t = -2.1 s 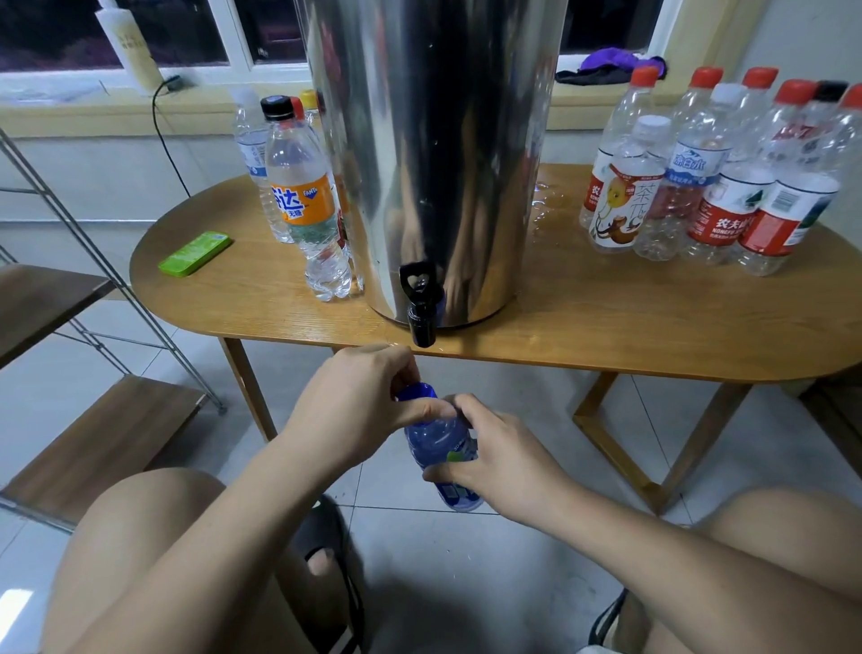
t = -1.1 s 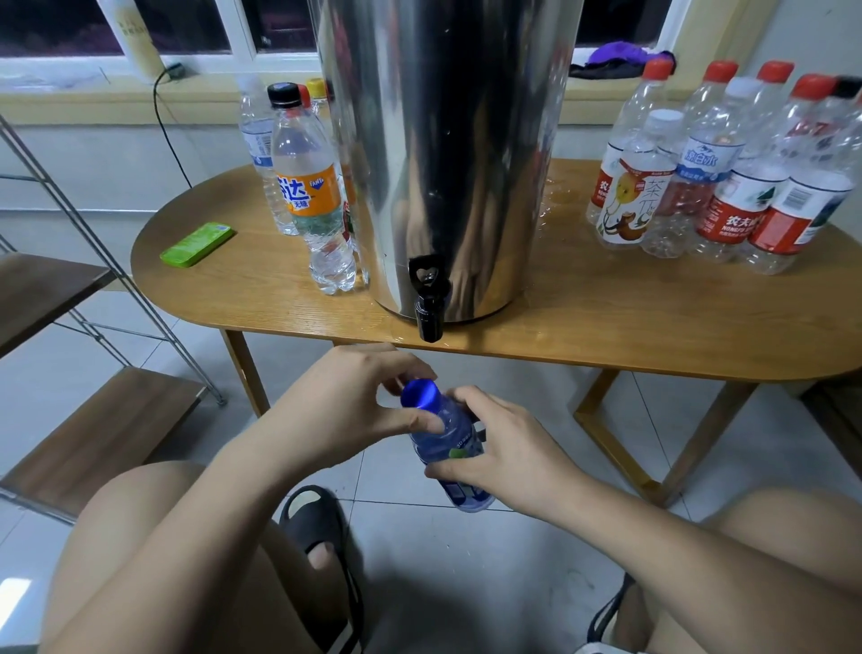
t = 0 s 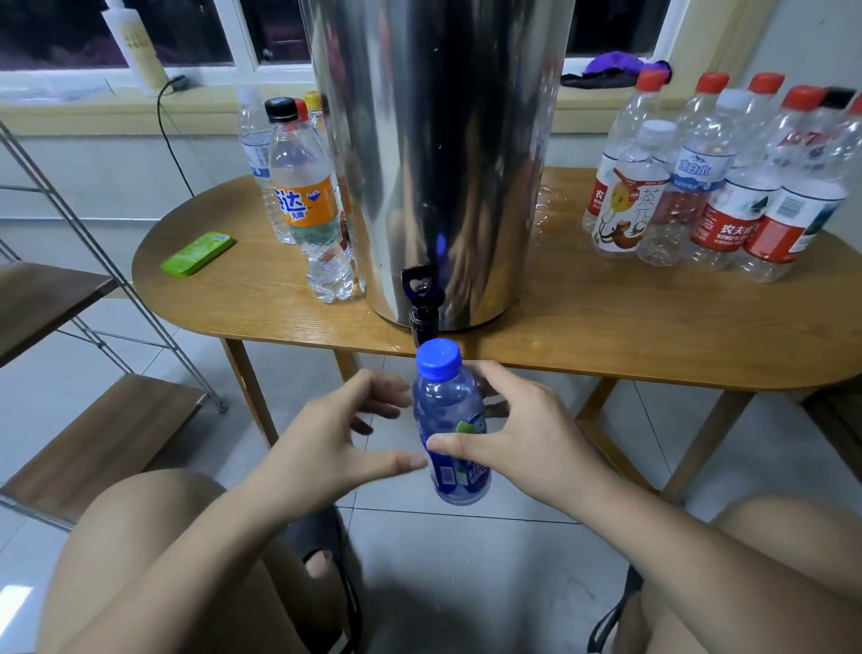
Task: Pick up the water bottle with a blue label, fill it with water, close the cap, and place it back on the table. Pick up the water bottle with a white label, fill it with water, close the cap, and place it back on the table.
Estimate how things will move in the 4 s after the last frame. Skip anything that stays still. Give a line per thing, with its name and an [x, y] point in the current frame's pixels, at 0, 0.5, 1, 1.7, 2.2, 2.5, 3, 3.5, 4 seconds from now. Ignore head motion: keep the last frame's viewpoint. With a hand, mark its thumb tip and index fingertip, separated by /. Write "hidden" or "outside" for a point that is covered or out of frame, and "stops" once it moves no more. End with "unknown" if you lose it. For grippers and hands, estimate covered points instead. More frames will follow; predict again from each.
blue-label plastic bottle: [451, 425] [433, 423] [298, 296] [302, 240] [282, 222] stops
blue bottle cap: [439, 357] [440, 350] [248, 216] [276, 160] [254, 144] stops
white-label bottle with a cartoon picture: [633, 193] [633, 193] [633, 193] [633, 193] [633, 193] [633, 193] [633, 193] [629, 194] [602, 214]
white bottle cap: [657, 131] [657, 131] [657, 131] [657, 131] [657, 131] [657, 131] [657, 131] [652, 132] [637, 140]
left hand: [425, 459]/[406, 391] [445, 474]/[419, 407] [342, 345]/[300, 301] [332, 272]/[295, 240] [306, 266]/[265, 230] [334, 310]/[305, 293] [377, 345]/[371, 343] [376, 345]/[370, 341] [387, 342]/[372, 330]
right hand: [434, 443]/[447, 375] [426, 443]/[437, 370] [447, 414]/[452, 388] [460, 415]/[458, 392] [475, 396]/[473, 377] [521, 342]/[520, 331] [646, 160]/[678, 134] [616, 175]/[657, 122] [583, 200]/[633, 128]

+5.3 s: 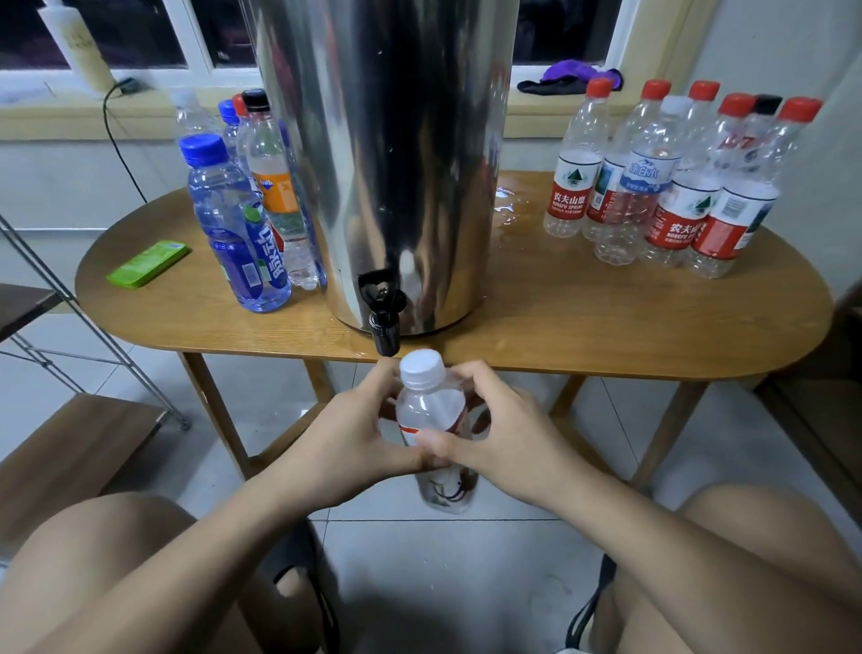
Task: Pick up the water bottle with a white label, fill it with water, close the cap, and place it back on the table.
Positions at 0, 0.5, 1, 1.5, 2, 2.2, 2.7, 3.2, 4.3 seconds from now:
white-label bottle with a cartoon picture: [436, 434] [469, 466] [466, 462] [458, 452] [449, 446] [445, 443] [435, 424] [415, 422] [405, 426]
white bottle cap: [422, 368] [412, 421] [409, 414] [405, 406] [364, 375] [305, 331] [299, 332] hidden hidden
left hand: [444, 458]/[431, 374] [410, 442]/[432, 401] [417, 428]/[416, 405] [404, 439]/[421, 386] [380, 387]/[362, 378] [325, 344]/[313, 312] [317, 326]/[304, 296] [376, 300]/[387, 265] [361, 299]/[379, 288]
right hand: [419, 438]/[440, 386] [441, 470]/[445, 422] [428, 478]/[439, 420] [420, 470]/[443, 412] [412, 463]/[439, 408] [410, 461]/[435, 406] [407, 436]/[435, 392] [389, 432]/[418, 388] [381, 438]/[407, 398]

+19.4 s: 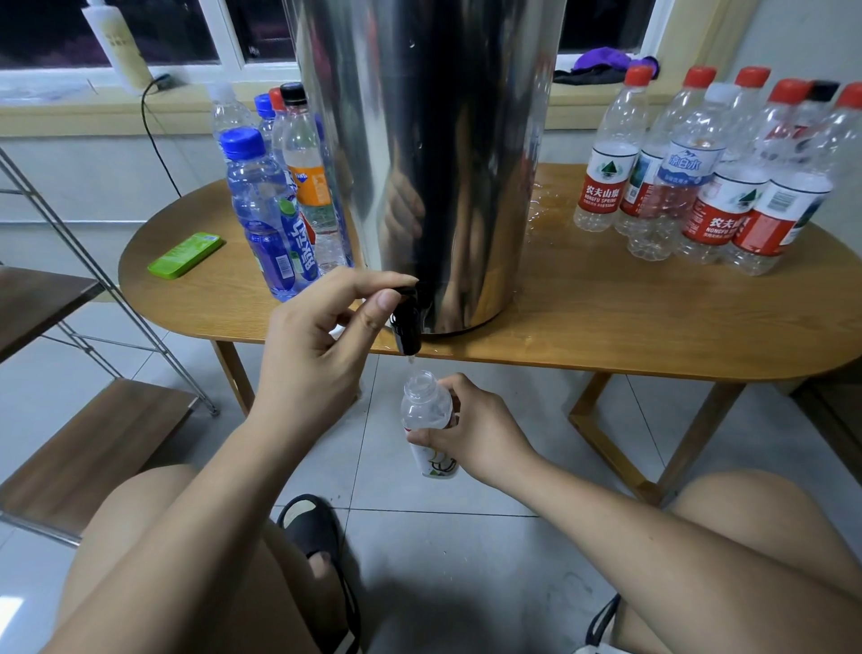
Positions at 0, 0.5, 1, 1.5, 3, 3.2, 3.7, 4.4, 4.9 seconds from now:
white-label bottle with a cartoon picture: [430, 423] [430, 423] [430, 423] [430, 424] [456, 458] [460, 456] [453, 464] [461, 458] [459, 455]
white bottle cap: hidden hidden hidden [332, 327] [427, 409] [429, 411] [424, 421] stops
left hand: [384, 297]/[402, 286] [384, 295]/[402, 285] [369, 283]/[383, 264] [346, 335]/[341, 311] [466, 416]/[413, 410] [455, 430]/[433, 406] [443, 439]/[448, 402] [446, 451]/[459, 420] [444, 441]/[445, 408]
right hand: [409, 432]/[433, 397] [407, 432]/[433, 396] [407, 434]/[434, 397] [408, 437]/[434, 398] [430, 475]/[460, 428] [434, 473]/[465, 427] [429, 482]/[459, 440] [436, 479]/[462, 434] [437, 474]/[465, 432]

